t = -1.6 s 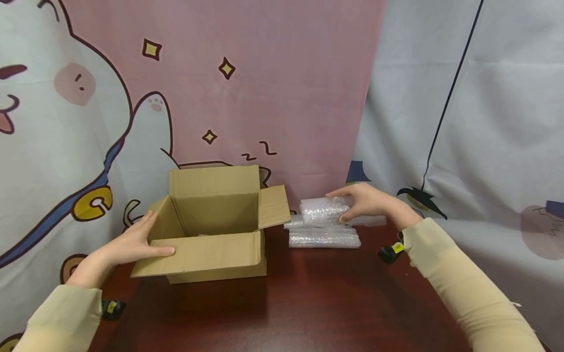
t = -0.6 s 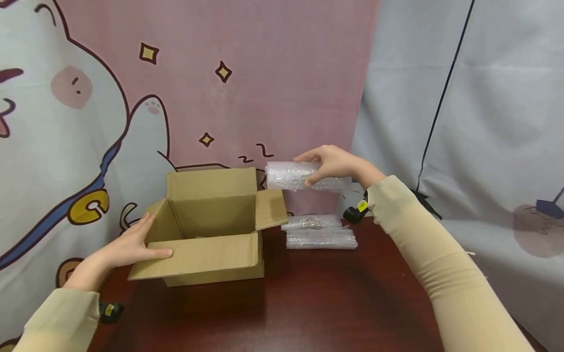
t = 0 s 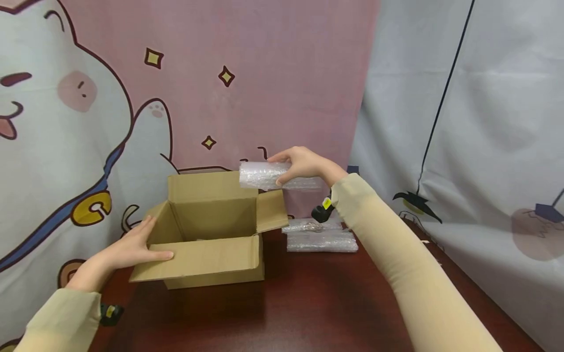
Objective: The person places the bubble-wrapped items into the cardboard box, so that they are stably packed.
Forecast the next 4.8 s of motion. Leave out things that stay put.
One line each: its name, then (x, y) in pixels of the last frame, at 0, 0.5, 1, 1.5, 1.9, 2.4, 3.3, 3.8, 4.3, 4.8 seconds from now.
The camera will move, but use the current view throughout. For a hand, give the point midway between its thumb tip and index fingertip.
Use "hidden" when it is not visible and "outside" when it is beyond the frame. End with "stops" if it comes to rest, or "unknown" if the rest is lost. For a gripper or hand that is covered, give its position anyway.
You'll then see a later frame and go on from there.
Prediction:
thick bubble-wrapped bundle: (280, 176) (251, 179) (229, 188) (218, 198) (215, 201) (213, 205) (213, 210) (215, 225) (219, 232) (219, 232)
right hand: (277, 173) (250, 175) (229, 183) (219, 194) (216, 197) (215, 202) (214, 207) (214, 208) (216, 205) (226, 196)

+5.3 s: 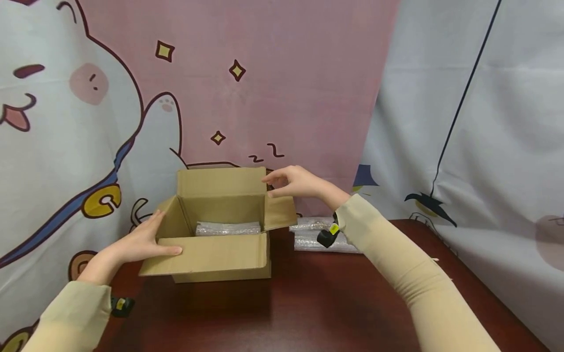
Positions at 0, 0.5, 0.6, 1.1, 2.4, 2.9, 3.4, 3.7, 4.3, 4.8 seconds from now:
long bubble-wrapped roll: (329, 242) (329, 242) (329, 242) (329, 242) (329, 242) (325, 239) (324, 238) (325, 238) (324, 234) (327, 219)
right hand: (271, 188) (298, 199) (302, 202) (321, 223) (328, 241) (327, 243) (328, 243) (327, 243) (328, 236) (330, 221)

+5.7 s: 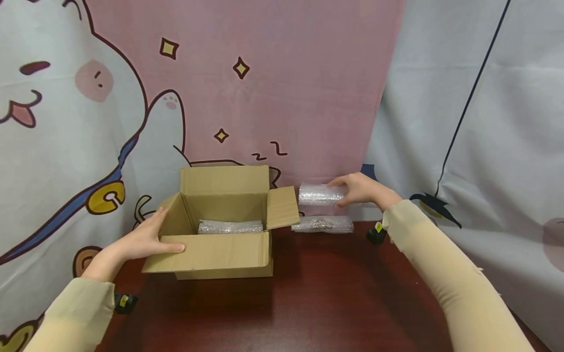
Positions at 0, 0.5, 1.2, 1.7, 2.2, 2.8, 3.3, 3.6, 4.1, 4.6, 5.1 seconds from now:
long bubble-wrapped roll: (337, 196) (335, 184) (311, 175) (290, 169) (266, 174) (232, 186) (220, 201) (217, 212) (214, 218) (214, 226) hidden
right hand: (338, 197) (336, 184) (311, 176) (290, 170) (267, 173) (234, 187) (221, 201) (218, 211) (214, 219) (215, 224) (217, 224)

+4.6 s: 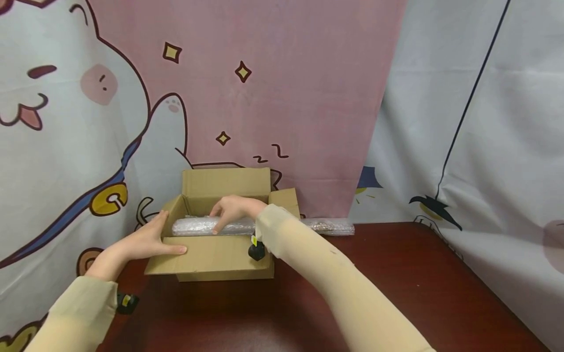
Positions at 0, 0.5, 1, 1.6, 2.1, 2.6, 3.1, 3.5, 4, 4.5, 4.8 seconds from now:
slim bubble-wrapped metallic item: (324, 227) (324, 227) (324, 227) (324, 227) (324, 227) (324, 227) (324, 227) (323, 212) (318, 208) (319, 208) (321, 204)
right hand: (217, 226) (219, 225) (224, 213) (278, 182) (315, 188) (326, 212) (325, 221) (323, 225) (323, 225) (324, 225) (326, 221)

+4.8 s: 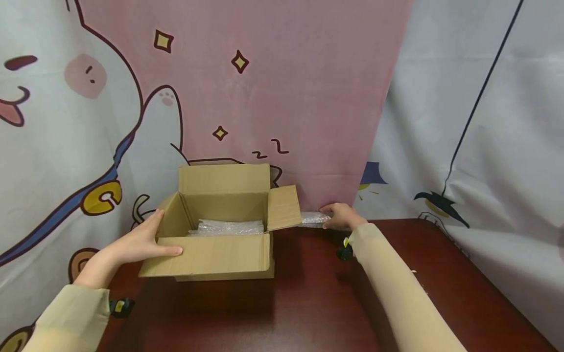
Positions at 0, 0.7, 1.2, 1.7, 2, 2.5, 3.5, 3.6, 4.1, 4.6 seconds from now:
slim bubble-wrapped metallic item: (324, 220) (331, 204) (336, 192) (334, 180) (330, 175) (310, 168) (260, 177) (254, 178) (227, 188) (217, 197)
right hand: (328, 219) (335, 203) (340, 191) (339, 179) (334, 172) (314, 167) (264, 176) (259, 177) (234, 185) (222, 195)

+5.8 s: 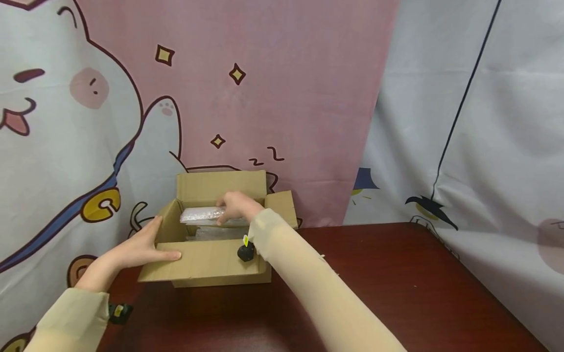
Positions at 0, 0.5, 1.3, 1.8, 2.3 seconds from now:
slim bubble-wrapped metallic item: (219, 216) (226, 225) stops
right hand: (222, 214) (226, 215) (234, 204) (262, 193) unknown

